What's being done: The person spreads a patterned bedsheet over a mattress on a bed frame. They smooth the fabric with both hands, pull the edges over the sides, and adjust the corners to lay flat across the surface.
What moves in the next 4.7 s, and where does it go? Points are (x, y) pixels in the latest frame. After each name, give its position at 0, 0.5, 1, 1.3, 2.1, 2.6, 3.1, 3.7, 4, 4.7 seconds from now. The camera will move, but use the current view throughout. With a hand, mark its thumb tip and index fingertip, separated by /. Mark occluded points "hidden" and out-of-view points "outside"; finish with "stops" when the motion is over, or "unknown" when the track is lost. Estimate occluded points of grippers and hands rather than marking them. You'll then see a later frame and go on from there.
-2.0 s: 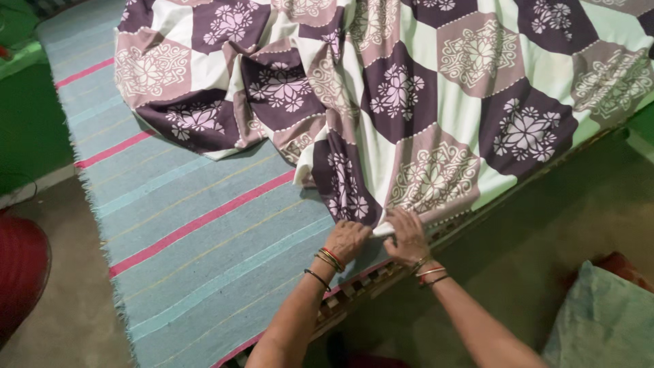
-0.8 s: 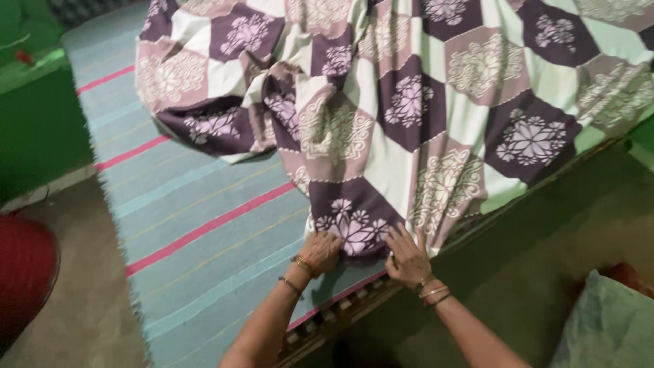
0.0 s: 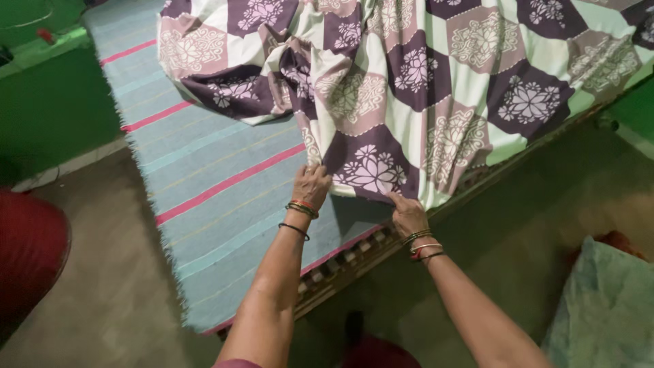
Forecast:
purple and white patterned bedsheet: (414, 74) (404, 68) (391, 62) (404, 64) (391, 73) (366, 83) (362, 84) (357, 81) (340, 81) (338, 88)
left hand: (326, 179)/(326, 179) (304, 211)/(309, 204) (313, 192)/(312, 188) (303, 171)/(305, 169) (293, 154)/(288, 155) (238, 206)/(233, 207) (251, 211)/(257, 206) (260, 244)/(261, 242) (312, 250)/(315, 236) (321, 267)/(331, 256)
right hand: (398, 208)/(387, 192) (367, 223)/(366, 192) (355, 234)/(340, 212) (390, 246)/(385, 223) (376, 243)/(366, 226) (335, 246)/(333, 218) (282, 245)/(280, 236) (283, 275)/(286, 271) (318, 258)/(318, 248) (363, 253)/(358, 244)

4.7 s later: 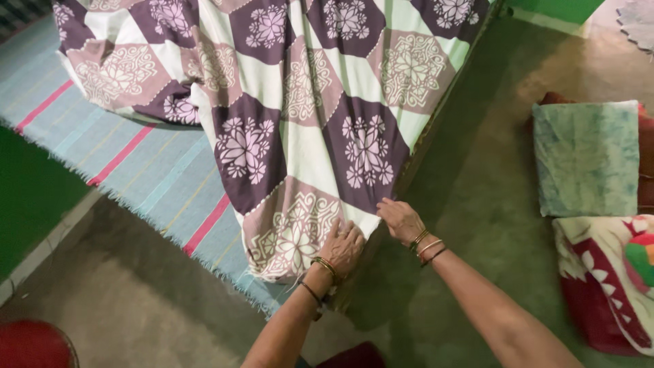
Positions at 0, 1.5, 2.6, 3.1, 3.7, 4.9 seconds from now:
purple and white patterned bedsheet: (296, 77) (304, 87) (296, 79) (303, 80) (298, 102) (310, 77)
left hand: (360, 248)/(362, 234) (387, 196)/(387, 182) (369, 225)/(369, 210) (339, 253)/(341, 228) (321, 271)/(315, 267) (324, 298)/(329, 289)
right hand: (387, 217)/(380, 211) (428, 135)/(432, 127) (412, 172)/(414, 173) (379, 189)/(382, 195) (367, 230)/(367, 233) (354, 264)/(357, 266)

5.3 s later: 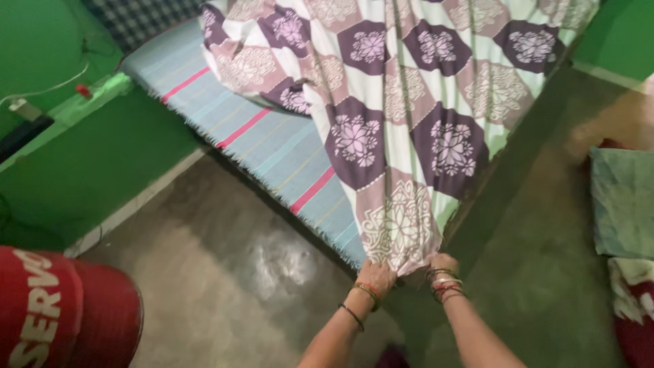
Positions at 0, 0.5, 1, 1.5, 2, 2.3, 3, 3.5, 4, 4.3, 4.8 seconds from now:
purple and white patterned bedsheet: (401, 90) (389, 94) (388, 81) (383, 74) (384, 70) (370, 65) (349, 75) (338, 94) (345, 99) (344, 97) (340, 92)
left hand: (389, 280)/(389, 275) (331, 227)/(336, 213) (327, 188)/(330, 178) (334, 145)/(342, 135) (330, 126)/(340, 114) (342, 127)/(341, 141) (270, 142)/(266, 142) (295, 215)/(305, 205) (343, 244)/(360, 232) (351, 272)/(367, 256) (349, 286)/(351, 284)
right hand: (427, 252)/(433, 253) (340, 214)/(341, 197) (405, 176)/(408, 170) (367, 145)/(366, 129) (384, 139)/(388, 139) (381, 120)/(376, 121) (303, 200)/(308, 194) (374, 238)/(395, 243) (444, 268)/(447, 268) (403, 276)/(401, 278) (416, 276)/(418, 274)

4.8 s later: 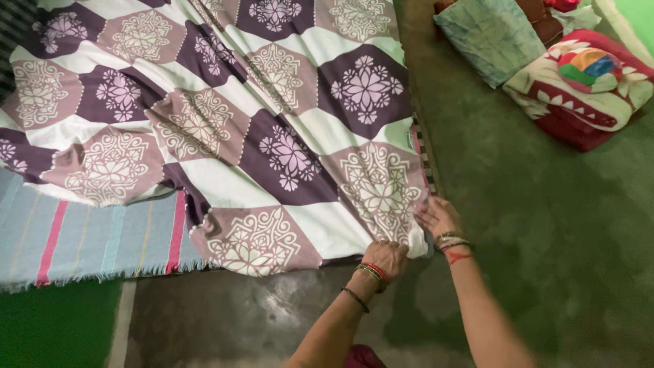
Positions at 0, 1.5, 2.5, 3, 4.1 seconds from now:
purple and white patterned bedsheet: (240, 107) (274, 110) (287, 123) (289, 131) (287, 134)
left hand: (403, 258)/(401, 255) (434, 214)/(428, 211) (451, 208)/(445, 205) (379, 256)/(378, 245) (371, 242)/(375, 237)
right hand: (434, 202)/(431, 199) (402, 120)/(406, 121) (429, 137)/(440, 122) (401, 233)/(400, 205) (434, 224)/(429, 223)

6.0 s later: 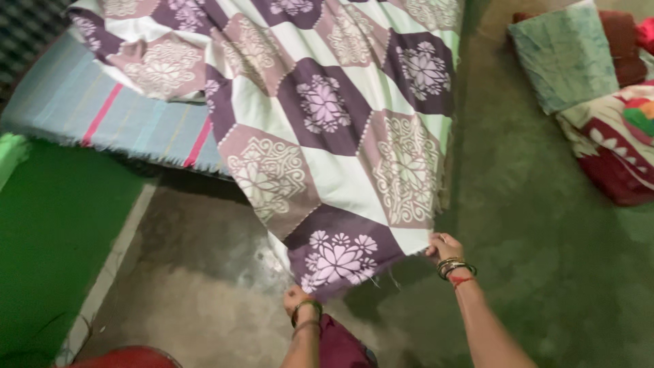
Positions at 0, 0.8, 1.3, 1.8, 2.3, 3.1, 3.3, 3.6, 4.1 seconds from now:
purple and white patterned bedsheet: (322, 92) (304, 78) (307, 67) (286, 44) (291, 40) (278, 39) (281, 46) (288, 43) (278, 37)
left hand: (291, 282)/(297, 281) (255, 185)/(252, 180) (230, 158)/(230, 148) (224, 127)/(228, 120) (209, 107)/(214, 90) (232, 99)/(237, 85) (225, 100)/(229, 83) (218, 103)/(221, 93) (255, 93)/(260, 115)
right hand: (430, 236)/(430, 232) (271, 188)/(272, 161) (277, 142)/(278, 142) (255, 140)/(253, 127) (278, 115)/(283, 105) (260, 117)/(271, 106) (277, 118)/(283, 114) (276, 120)/(284, 117) (244, 95)/(247, 88)

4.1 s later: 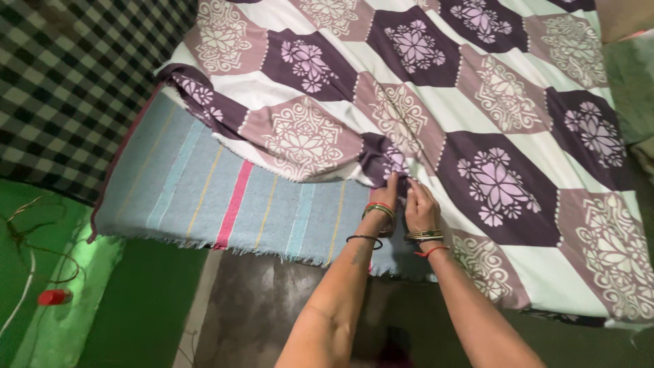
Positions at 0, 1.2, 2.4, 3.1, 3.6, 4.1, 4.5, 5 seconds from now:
purple and white patterned bedsheet: (439, 118) (438, 131) (387, 83) (385, 69) (376, 77) (359, 81) (352, 83) (357, 62)
left hand: (394, 174)/(390, 193) (269, 232)/(273, 234) (272, 186)/(264, 197) (260, 150)/(256, 155) (208, 145)/(219, 151) (182, 156)/(179, 165) (164, 178)/(163, 183) (147, 188)/(137, 194)
right hand: (411, 191)/(410, 180) (371, 275)/(368, 247) (293, 194)/(283, 181) (278, 160)/(273, 152) (234, 165)/(221, 149) (239, 197)/(236, 164) (226, 211)/(225, 174) (227, 200)/(215, 172)

